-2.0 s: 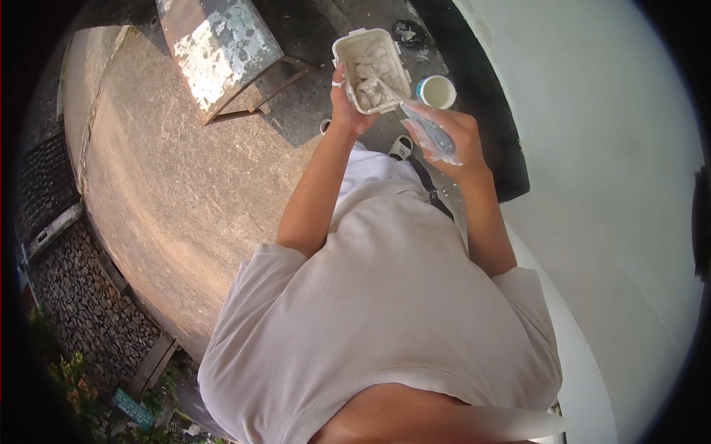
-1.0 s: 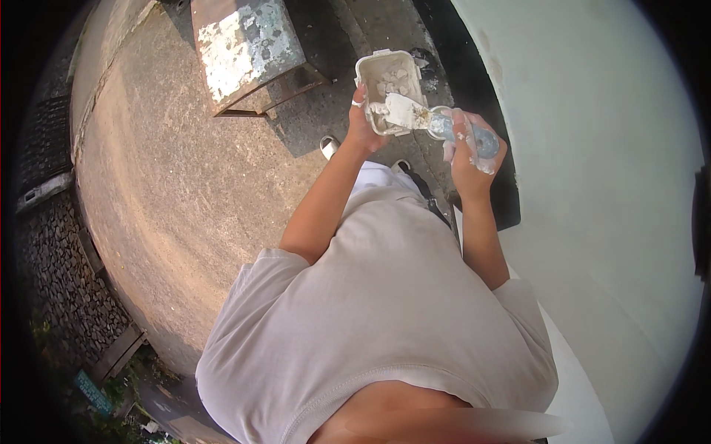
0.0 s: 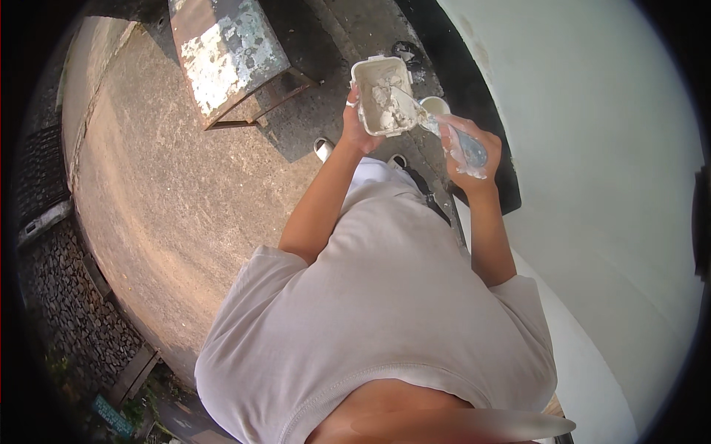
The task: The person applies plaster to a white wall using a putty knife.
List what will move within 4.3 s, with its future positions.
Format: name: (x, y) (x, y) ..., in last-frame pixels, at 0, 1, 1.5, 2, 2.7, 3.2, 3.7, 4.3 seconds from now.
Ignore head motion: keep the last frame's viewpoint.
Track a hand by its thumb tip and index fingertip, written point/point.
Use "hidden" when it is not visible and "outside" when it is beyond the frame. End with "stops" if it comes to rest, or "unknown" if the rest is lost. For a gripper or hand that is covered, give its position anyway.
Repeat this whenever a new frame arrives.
putty knife with blue-gray handle: (435, 123) (406, 136) (403, 140) (425, 118) (426, 111) (426, 109) (426, 106) (420, 101)
left hand: (351, 84)/(387, 78) (353, 79)/(391, 78) (358, 80)/(392, 77) (344, 83)/(379, 73) stops
right hand: (437, 135)/(439, 118) (418, 157)/(404, 134) (408, 154)/(398, 135) (426, 116)/(425, 110) (425, 114)/(427, 102) (427, 111)/(429, 97) (429, 106)/(429, 94) (419, 106)/(419, 94)

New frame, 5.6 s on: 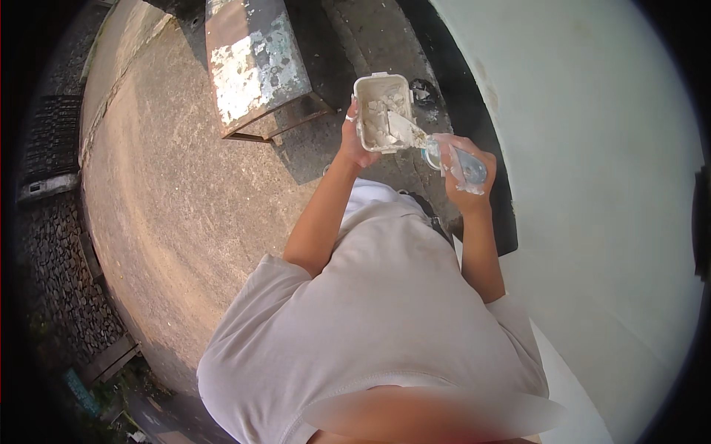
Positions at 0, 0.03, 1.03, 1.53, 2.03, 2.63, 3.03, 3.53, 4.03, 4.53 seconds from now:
white rectangular plaster tub: (384, 112) (383, 113) (388, 118) (377, 114) (380, 116) (380, 113) (382, 111) (383, 112) (392, 115) (386, 129)
putty knife with blue-gray handle: (435, 148) (435, 149) (416, 163) (413, 157) (411, 163) (400, 150) (398, 156) (397, 149) (407, 132) (420, 124)
left hand: (353, 99)/(391, 94) (352, 99)/(390, 94) (346, 104)/(397, 99) (332, 105)/(389, 93) (340, 106)/(385, 93) (335, 105)/(379, 88) (340, 102)/(391, 90) (344, 104)/(382, 90) (363, 118)/(399, 111) (351, 116)/(396, 111)
right hand: (430, 152)/(432, 140) (433, 151)/(436, 140) (412, 180)/(413, 152) (433, 154)/(419, 155) (429, 158)/(415, 167) (407, 148)/(399, 151) (403, 162)/(402, 156) (401, 152)/(399, 150) (393, 131)/(403, 116) (429, 128)/(428, 121)

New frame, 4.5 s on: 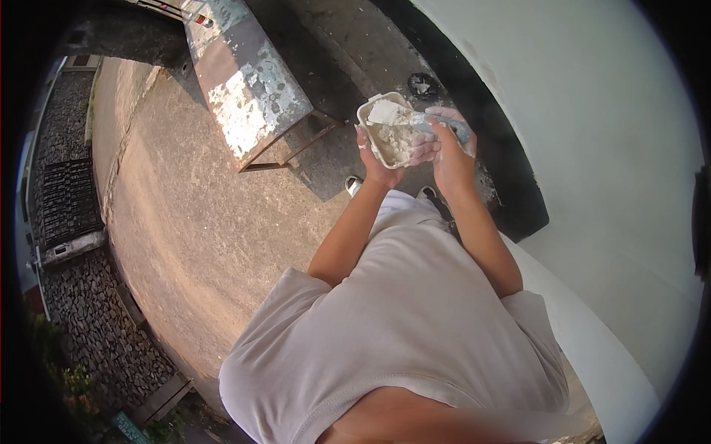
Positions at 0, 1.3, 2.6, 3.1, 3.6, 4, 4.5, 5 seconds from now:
white rectangular plaster tub: (390, 131) (409, 129) (405, 121) (408, 123) (399, 115) (405, 124) (409, 125) (410, 130)
putty knife with blue-gray handle: (419, 120) (426, 127) (422, 114) (439, 120) (424, 128) (416, 116) (418, 75) (426, 97)
left hand: (353, 127)/(395, 112) (376, 119)/(410, 112) (371, 106)/(411, 100) (369, 109)/(411, 100) (361, 101)/(404, 93) (368, 107)/(406, 101) (375, 113)/(409, 104) (380, 118)/(411, 110)
right hand: (428, 121)/(426, 114) (415, 130)/(426, 112) (413, 121)/(410, 113) (424, 105)/(420, 104) (404, 141)/(405, 125) (397, 115)/(403, 103) (392, 69)/(402, 83) (403, 97)/(412, 102)

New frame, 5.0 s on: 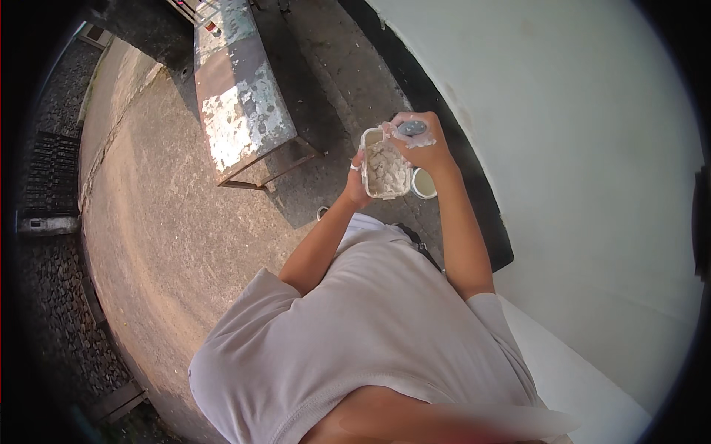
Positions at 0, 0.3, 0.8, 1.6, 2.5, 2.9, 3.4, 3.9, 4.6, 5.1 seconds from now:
white rectangular plaster tub: (386, 163) (382, 156) (389, 163) (379, 159) (383, 160) (370, 153) (370, 156) (378, 166) (401, 153) (395, 150)
putty knife with blue-gray handle: (403, 132) (411, 162) (412, 148) (404, 164) (415, 167) (395, 170) (382, 190) (396, 175) (392, 178) (404, 179)
left hand: (360, 148)/(390, 146) (353, 145)/(386, 139) (358, 150)/(393, 144) (349, 147)/(384, 139) (358, 148)/(388, 143) (344, 140)/(373, 137) (349, 143)/(373, 142) (366, 153)/(384, 158) (390, 139)/(408, 145) (383, 139)/(401, 144)
right hand: (383, 130)/(390, 136) (393, 153)/(398, 151) (392, 143)/(399, 142) (394, 178)/(398, 165) (410, 168)/(412, 163) (391, 178)/(392, 165) (375, 202)/(377, 189) (403, 176)/(400, 177) (387, 184)/(390, 176) (409, 188)/(410, 182)

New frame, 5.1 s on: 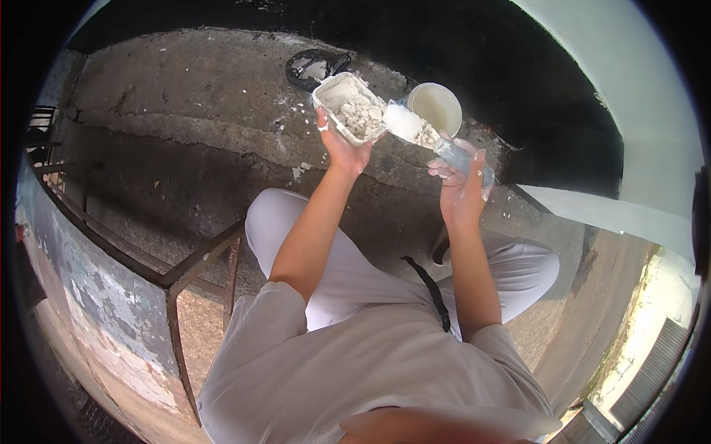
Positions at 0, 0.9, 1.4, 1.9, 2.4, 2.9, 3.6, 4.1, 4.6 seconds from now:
white rectangular plaster tub: (351, 108) (371, 97) (392, 109) (388, 105) (403, 104) (405, 105) (352, 128) (340, 146) (347, 141)
putty knife with blue-gray handle: (440, 144) (432, 140) (449, 144) (438, 145) (412, 139) (439, 143) (381, 170) (372, 184) (375, 173)
left hand: (315, 108)/(350, 90) (336, 87)/(368, 75) (366, 98)/(392, 87) (364, 99)/(380, 87) (372, 86)/(410, 85) (371, 87)/(408, 83) (318, 127)/(352, 108) (298, 151)/(335, 126) (304, 144)/(343, 119)
right hand: (472, 156)/(453, 142) (441, 153)/(446, 141) (461, 139)/(459, 144) (451, 138)/(447, 142) (411, 151)/(418, 130) (438, 161)/(441, 139) (393, 194)/(385, 170) (391, 203)/(380, 184) (387, 201)/(383, 174)

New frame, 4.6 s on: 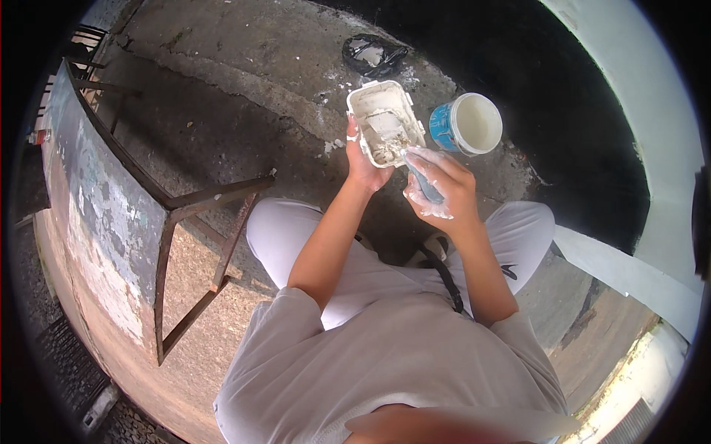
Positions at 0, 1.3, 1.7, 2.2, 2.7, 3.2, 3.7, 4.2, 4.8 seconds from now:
white rectangular plaster tub: (386, 123) (390, 126) (389, 117) (390, 114) (386, 111) (374, 108) (380, 106) (378, 107) (366, 106)
putty knife with blue-gray handle: (405, 157) (411, 174) (409, 167) (408, 164) (407, 163) (404, 165) (410, 166) (416, 173) (390, 150)
left hand: (344, 115)/(387, 102) (352, 113)/(395, 104) (350, 105)/(393, 95) (348, 99)/(391, 89) (348, 96)/(388, 86) (330, 98)/(374, 83) (336, 93)/(383, 79) (338, 95)/(385, 83) (331, 96)/(371, 85)
right hand: (410, 188)/(413, 158) (415, 199)/(413, 173) (411, 197)/(413, 173) (409, 186)/(417, 170) (406, 180)/(416, 164) (411, 194)/(409, 166) (416, 193)/(410, 164) (425, 196)/(416, 169) (396, 160)/(389, 142)

